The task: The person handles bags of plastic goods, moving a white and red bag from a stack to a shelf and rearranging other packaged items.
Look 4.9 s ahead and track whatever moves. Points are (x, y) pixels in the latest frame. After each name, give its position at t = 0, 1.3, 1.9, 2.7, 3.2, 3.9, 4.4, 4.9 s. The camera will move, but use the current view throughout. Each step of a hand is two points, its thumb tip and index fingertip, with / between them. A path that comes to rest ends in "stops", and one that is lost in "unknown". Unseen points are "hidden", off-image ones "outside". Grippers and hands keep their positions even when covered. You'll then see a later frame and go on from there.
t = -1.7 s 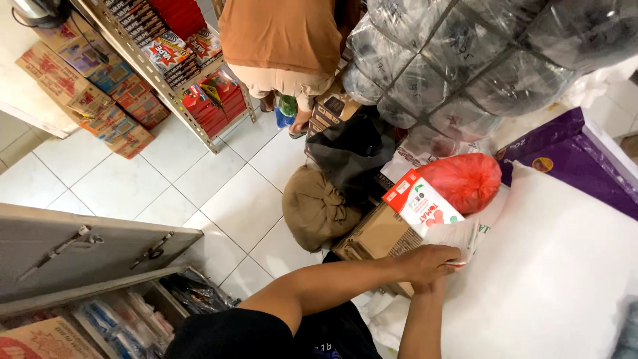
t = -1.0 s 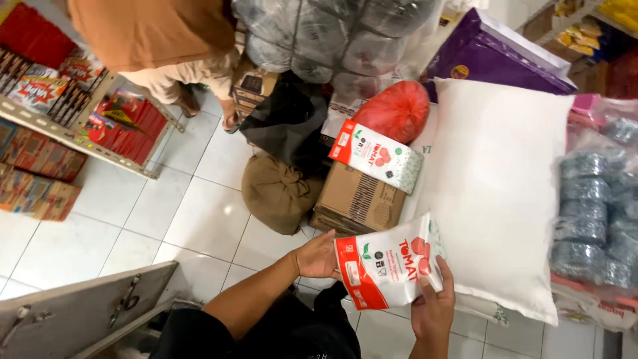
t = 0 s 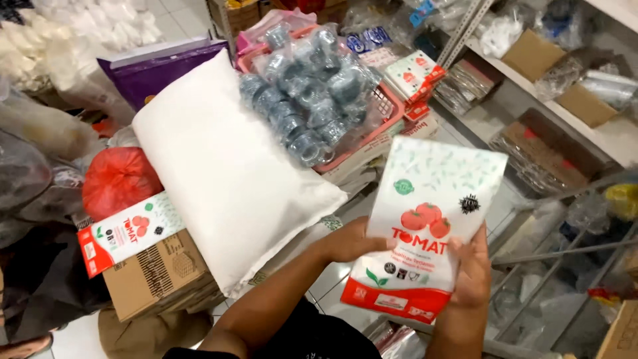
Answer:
white and red Tomat plastic bag pack: (423, 231) (483, 100) (499, 91) (543, 21) (552, 8) outside outside outside
left hand: (389, 241)/(395, 227) (449, 107)/(457, 95) (473, 100)/(475, 89) (520, 34)/(518, 21) (528, 27)/(523, 13) outside outside outside
right hand: (451, 244)/(462, 204) (483, 129)/(488, 123) (503, 109)/(500, 108) (544, 41)/(545, 38) (553, 29)/(551, 29) outside outside outside

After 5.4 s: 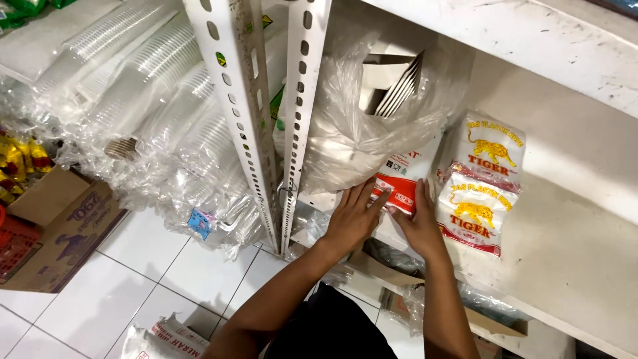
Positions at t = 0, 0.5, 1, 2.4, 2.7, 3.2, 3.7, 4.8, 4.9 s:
left hand: (377, 216)/(386, 191) (383, 222)/(390, 196) (354, 297)/(349, 279) outside outside outside unknown
right hand: (391, 209)/(422, 181) (395, 209)/(419, 181) (381, 276)/(372, 272) outside outside outside unknown

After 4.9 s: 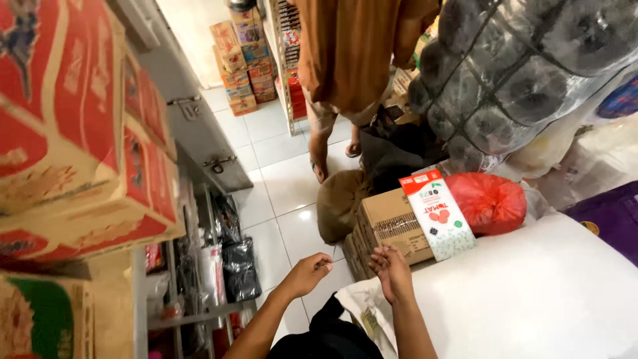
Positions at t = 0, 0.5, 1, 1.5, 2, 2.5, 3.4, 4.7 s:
white and red Tomat plastic bag pack: (438, 213) (438, 213) (438, 213) (417, 231) (416, 230) (429, 228) (403, 302) outside
left hand: (330, 268)/(330, 266) (362, 224)/(362, 223) (387, 210)/(386, 211) (402, 199)/(399, 184) (401, 198)/(403, 193) (426, 193)/(420, 190) (373, 231)/(378, 241) outside
right hand: (389, 250)/(384, 245) (407, 235)/(403, 231) (414, 260)/(412, 261) (409, 233)/(428, 232) (397, 240)/(416, 233) (413, 239)/(422, 245) (441, 294)/(446, 273) outside

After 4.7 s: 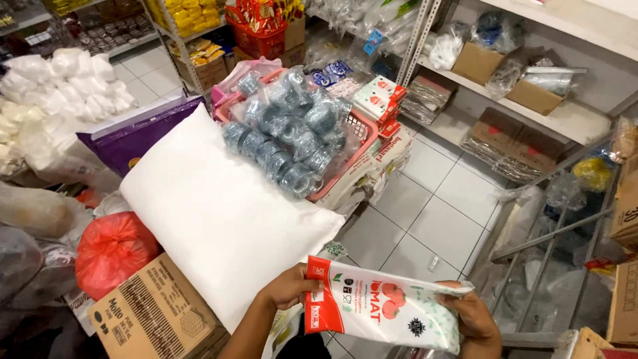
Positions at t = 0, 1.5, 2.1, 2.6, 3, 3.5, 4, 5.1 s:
white and red Tomat plastic bag pack: (384, 304) (504, 130) (483, 94) (482, 61) (486, 44) (491, 14) outside outside
left hand: (321, 286)/(330, 280) (467, 157)/(472, 149) (457, 120)/(460, 111) (452, 84)/(456, 79) (459, 66)/(462, 61) (471, 39)/(470, 32) (469, 19)/(470, 13) outside
right hand: (440, 299)/(434, 287) (497, 158)/(470, 156) (485, 125)/(470, 128) (476, 92)/(472, 95) (478, 73)/(475, 75) (489, 44)/(487, 43) (490, 21)/(488, 18) outside

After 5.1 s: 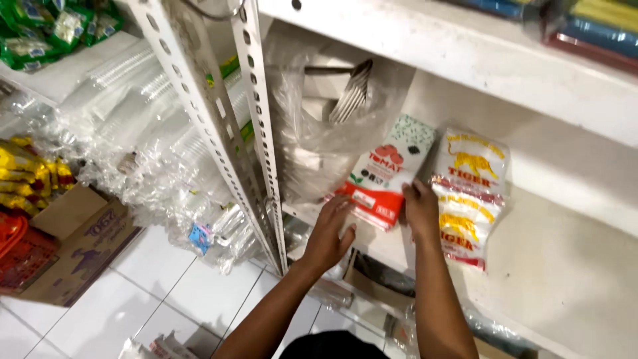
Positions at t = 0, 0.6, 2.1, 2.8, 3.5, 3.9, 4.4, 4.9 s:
white and red Tomat plastic bag pack: (387, 170) (376, 156) (382, 147) stops
white and yellow Tiger plastic bag pack: (463, 225) (463, 225) (419, 205) (372, 163) (402, 125) (397, 131) stops
stack of white and yellow Tiger plastic bag packs: (473, 163) (473, 163) (473, 163) (473, 163) (473, 163) (459, 155) (468, 160) (475, 170)
left hand: (352, 226)/(353, 202) (357, 216)/(359, 194) (408, 242)/(402, 219) (369, 206)/(370, 184) (390, 165)/(391, 145) (421, 186)/(422, 163) (460, 187)/(434, 153) (463, 172)/(434, 163)
right hand: (404, 187)/(402, 188) (388, 161)/(404, 156) (449, 213)/(453, 194) (378, 196)/(387, 179) (390, 153)/(401, 133) (469, 172)/(496, 163) (484, 172)/(486, 176) (501, 180)/(488, 182)

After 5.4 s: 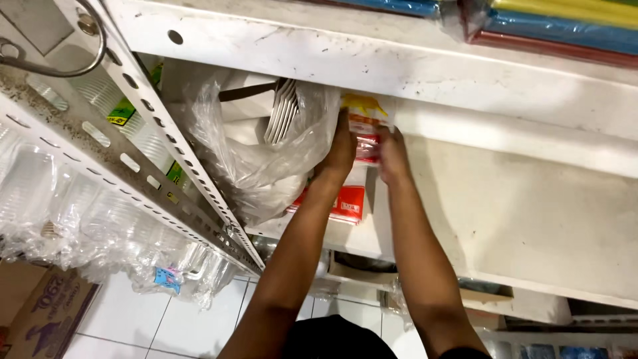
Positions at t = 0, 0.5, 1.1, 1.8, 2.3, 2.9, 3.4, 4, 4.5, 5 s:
white and red Tomat plastic bag pack: (344, 194) (344, 194) (326, 194) (288, 191) (307, 198) (335, 188) (339, 194) (336, 190) (321, 186) (306, 184)
left hand: (360, 129)/(346, 111) (360, 172)/(356, 152) (345, 192)/(339, 166) (310, 219)/(284, 191) (330, 214)/(304, 182) (337, 174)/(320, 153) (330, 177)/(309, 159) (336, 173)/(313, 149) (331, 241)/(311, 183) (324, 236)/(307, 186)
right hand: (378, 127)/(374, 123) (381, 132)/(382, 123) (396, 119)/(380, 120) (384, 119)/(364, 119) (395, 123)/(368, 124) (370, 127)/(393, 109) (391, 136)/(380, 131) (363, 160)/(374, 139) (352, 175)/(364, 148) (350, 165)/(367, 146)

